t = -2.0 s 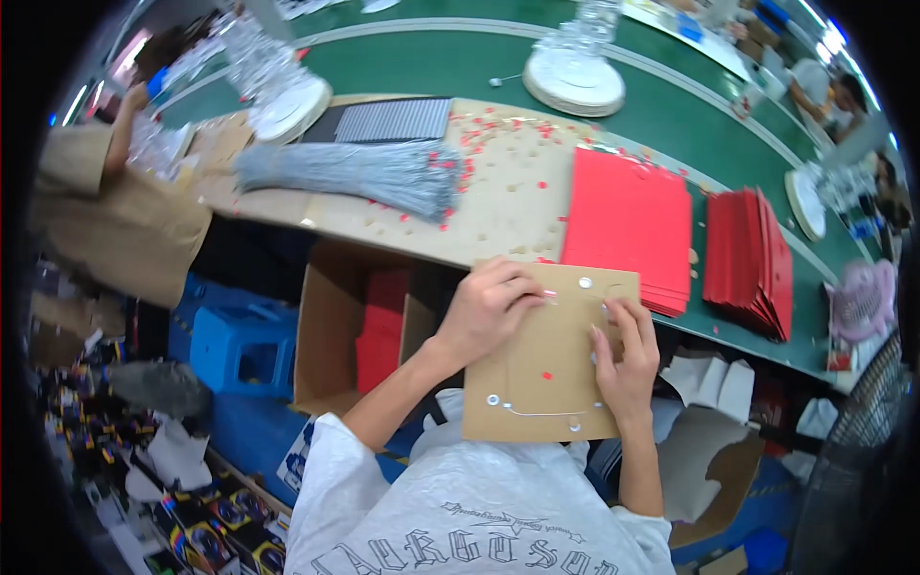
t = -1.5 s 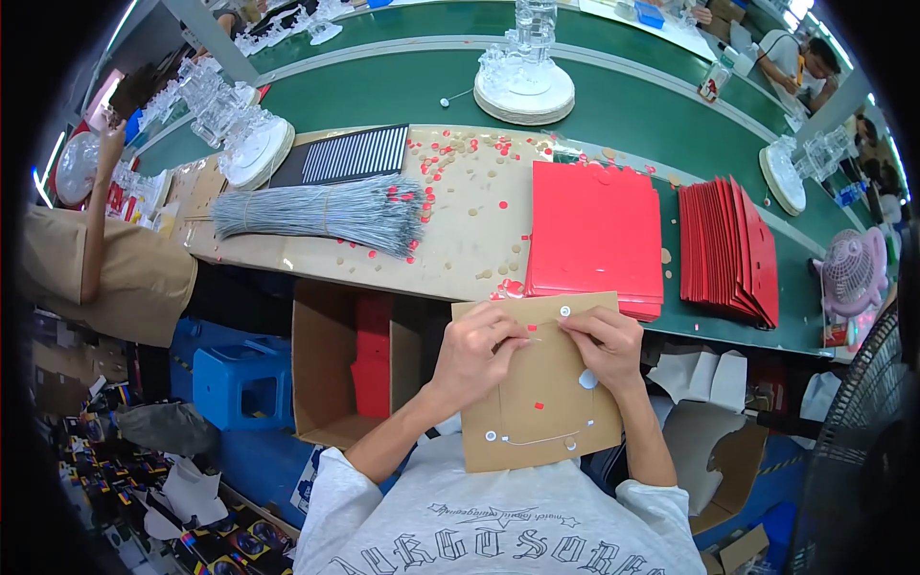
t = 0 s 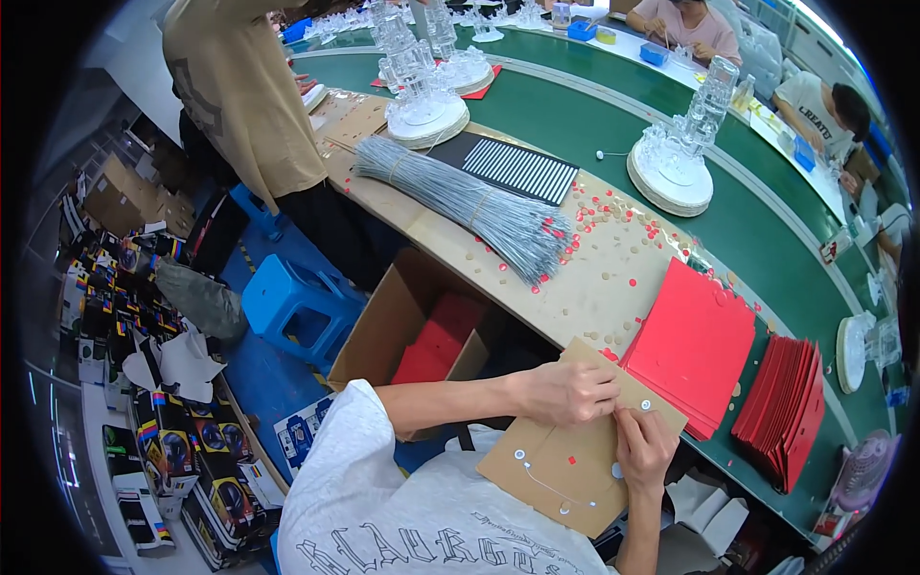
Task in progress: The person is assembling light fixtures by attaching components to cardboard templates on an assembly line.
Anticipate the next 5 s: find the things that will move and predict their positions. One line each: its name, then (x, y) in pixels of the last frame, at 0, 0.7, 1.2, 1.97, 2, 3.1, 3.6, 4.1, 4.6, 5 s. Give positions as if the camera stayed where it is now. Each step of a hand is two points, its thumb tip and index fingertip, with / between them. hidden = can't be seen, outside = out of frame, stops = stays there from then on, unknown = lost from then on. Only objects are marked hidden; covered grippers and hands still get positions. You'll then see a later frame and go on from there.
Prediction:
brown and red cardboard template: (578, 446) (573, 455) (583, 462) (586, 455) (587, 455) (584, 446) (587, 446) (596, 448) (610, 446) (699, 537)
clear castle lamp with white base: (678, 148) (678, 148) (678, 148) (678, 148) (678, 148) (678, 148) (678, 148) (678, 148) (678, 148) (624, 117)
silver twist tie: (546, 486) (553, 493) (554, 494) (558, 492) (559, 493) (554, 488) (562, 491) (561, 488) (573, 492) outside
left hand: (589, 410)/(604, 398) (601, 416)/(604, 401) (611, 429)/(610, 414) (597, 411)/(627, 400) (595, 411)/(625, 400) (591, 403)/(620, 398) (589, 405)/(611, 404) (593, 408)/(615, 408) (607, 392)/(623, 397) (646, 119)/(615, 77)
right hand: (619, 415)/(623, 411) (629, 417)/(633, 412) (635, 419)/(637, 413) (620, 415)/(632, 408) (620, 416)/(632, 408) (620, 412)/(642, 409) (624, 397)/(652, 382) (678, 463)/(691, 447) (689, 478)/(712, 464) (762, 479)/(786, 460)

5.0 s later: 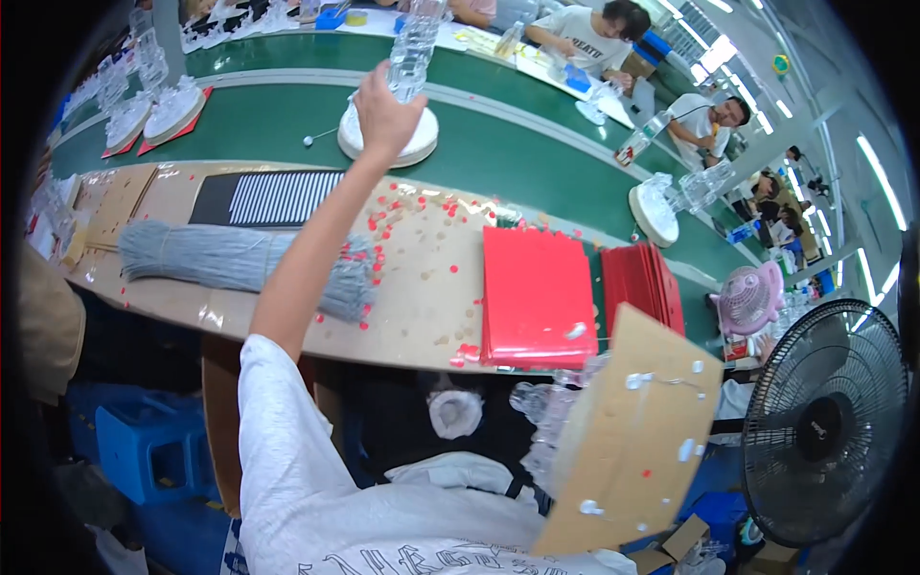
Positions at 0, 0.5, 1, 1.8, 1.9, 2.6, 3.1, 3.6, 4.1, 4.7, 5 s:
brown and red cardboard template: (635, 431) (650, 143) (527, 186) (537, 199) stops
clear castle lamp with white base: (553, 424) (670, 217) (566, 151) (549, 190) stops
clear castle lamp with white base: (397, 101) (386, 98) (396, 91) (533, 143) (576, 299) (515, 438) (520, 424) (530, 411) (530, 404) (511, 404) (511, 404)
brown and red cardboard template: hidden hidden hidden hidden hidden hidden hidden hidden (673, 306) (744, 279) (729, 387)
left hand: (423, 96)/(384, 60) (428, 42)/(394, 19) (416, 47)/(381, 24) (154, 28)/(211, 4) (176, 158)/(227, 122) (437, 426)/(449, 419) (442, 427)/(452, 398) (457, 462)/(446, 457) (452, 451)/(449, 479) (465, 457)/(472, 472) (459, 456)/(470, 464)
right hand: (659, 364)/(671, 341) (681, 196)/(690, 180) (564, 138)/(569, 131) (581, 243)/(496, 225) (628, 264)/(547, 246) (595, 436)/(585, 411) (463, 491)/(463, 453) (472, 471)/(463, 423) (688, 310)/(695, 303) (748, 323)/(757, 313) (702, 424)/(693, 408)

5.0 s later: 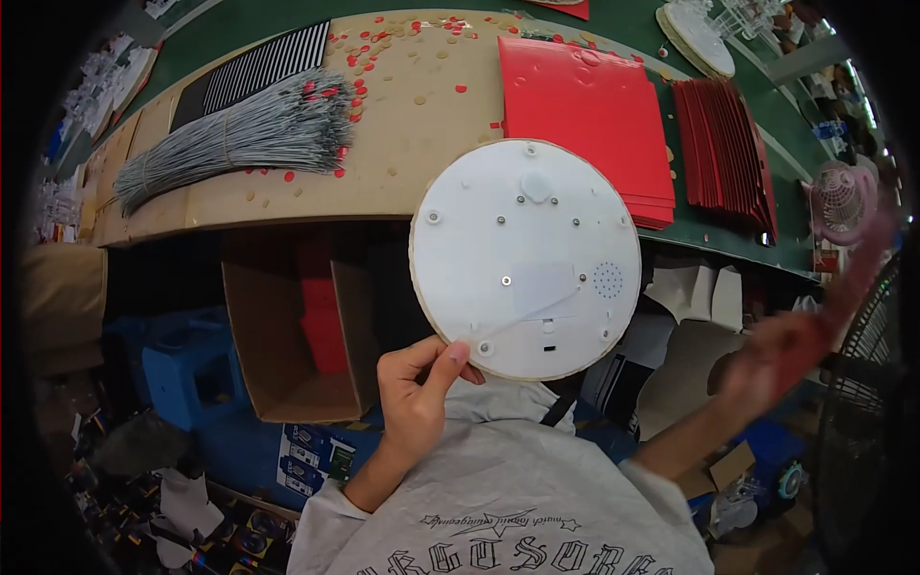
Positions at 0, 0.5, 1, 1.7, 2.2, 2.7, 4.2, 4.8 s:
clear castle lamp with white base: (525, 260) (512, 265) (508, 269) hidden hidden hidden hidden hidden
brown and red cardboard template: (841, 295) (504, 273) (504, 276) (497, 293) (498, 300) (495, 297) (484, 265) (497, 258)
left hand: (460, 344)/(481, 355) (387, 390)/(413, 394) (420, 364)/(432, 364) (439, 305)/(404, 210) (445, 288)/(419, 208) (444, 272)/(424, 199) (506, 380)/(511, 303) (521, 363)/(522, 285)
right hand: (802, 340)/(794, 313) (611, 314)/(606, 334) (603, 328)/(630, 287) (581, 306)/(581, 251) (572, 299)/(596, 237) (570, 335)/(593, 273) (712, 131)/(735, 121) (559, 66)/(565, 35)

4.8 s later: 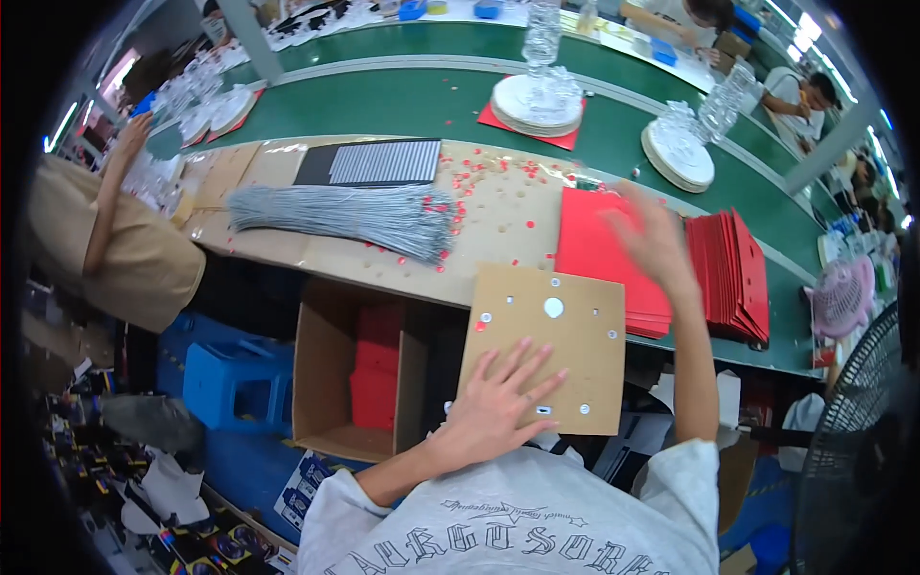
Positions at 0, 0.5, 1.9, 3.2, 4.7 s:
silver twist tie: hidden hidden (734, 408) (714, 389) (739, 382)
left hand: (550, 422)/(560, 369) (555, 415)/(565, 363) (561, 427)/(588, 371) (553, 434)/(591, 398) unknown
right hand: (609, 218)/(616, 191) (471, 235)/(471, 233) (760, 523)/(787, 510) (628, 416)/(607, 394) (619, 419)/(605, 389)

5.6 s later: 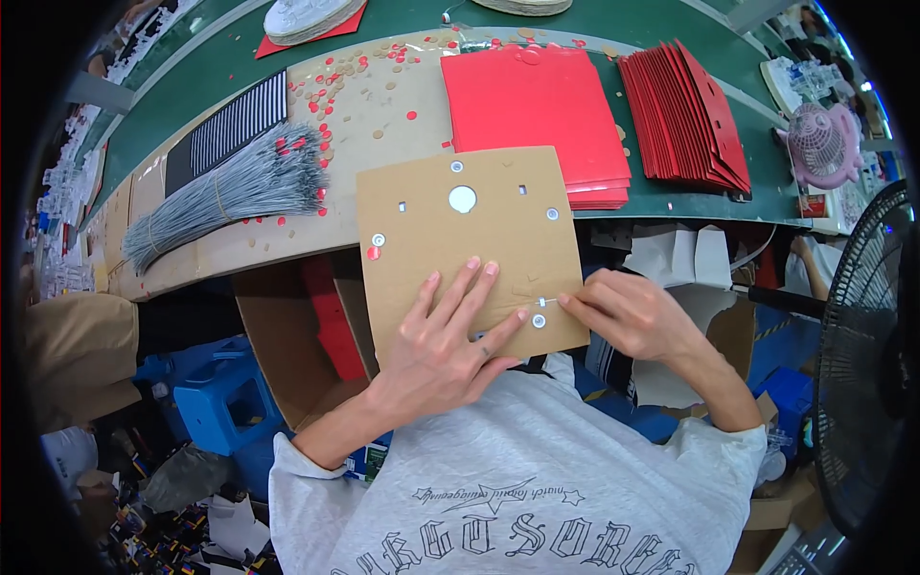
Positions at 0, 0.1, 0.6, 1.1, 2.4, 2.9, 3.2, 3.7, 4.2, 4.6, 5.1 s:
brown and red cardboard template: (471, 256) (478, 260) (472, 261) (475, 267) (490, 270) (488, 262) (489, 261) (487, 256) (491, 253) (489, 255) (502, 256)
silver twist tie: (719, 270) (689, 275) hidden hidden hidden (587, 302) (588, 300) (596, 296) (591, 284) (557, 288) (577, 305)
left hand: (510, 364)/(527, 312) (510, 365)/(529, 313) (521, 335)/(511, 295) (484, 326)/(469, 323) (444, 341)/(392, 249) (440, 336)/(400, 246) (445, 337)/(409, 249) (440, 331)/(408, 246) (445, 337)/(412, 242) (446, 338)/(404, 247) (440, 326)/(442, 314)
right hand: (588, 326)/(566, 298) (584, 324)/(568, 299) (576, 325)/(562, 302) (544, 354)/(553, 283) (518, 356)/(478, 327) (509, 343)/(459, 322) (520, 336)/(463, 324) (507, 345)/(461, 322) (518, 334)/(487, 310) (522, 328)/(500, 306) (499, 337)/(477, 318)

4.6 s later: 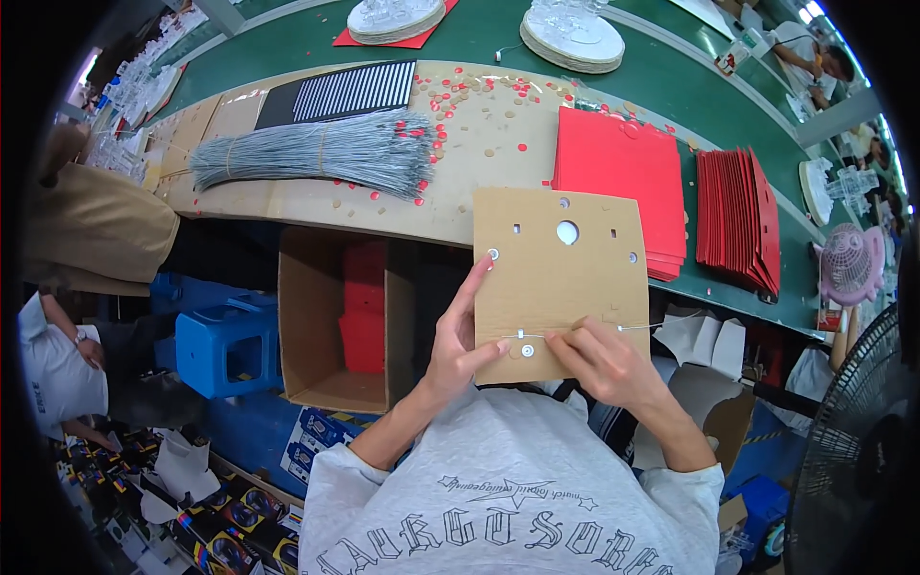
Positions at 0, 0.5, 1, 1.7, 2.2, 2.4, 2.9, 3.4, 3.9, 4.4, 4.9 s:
brown and red cardboard template: (562, 286) (573, 289) (565, 296) (537, 321) (534, 325) (535, 325) (535, 329) (533, 330) (533, 329) (535, 331) (539, 334)
silver twist tie: (611, 329) (624, 348) (629, 350) (646, 368) (622, 379) (624, 377) (623, 379) (624, 378) (619, 381) stops
left hand: (504, 347)/(488, 257) (500, 335)/(508, 324) (507, 303)/(506, 293) (550, 363)/(592, 326) (555, 363)/(584, 300) (562, 362)/(584, 292) (564, 364)/(585, 290) (565, 366)/(584, 292) (564, 368)/(585, 297) (566, 369)/(591, 301) (566, 369)/(589, 273)
right hand: (570, 357)/(559, 332) (547, 359)/(538, 336) (524, 375)/(528, 343) (790, 325)/(794, 293) (629, 302)/(617, 286) (626, 308)/(613, 284) (621, 311)/(607, 283) (622, 315)/(611, 285) (619, 318)/(609, 289) (621, 321)/(611, 292) (623, 320)/(618, 294)

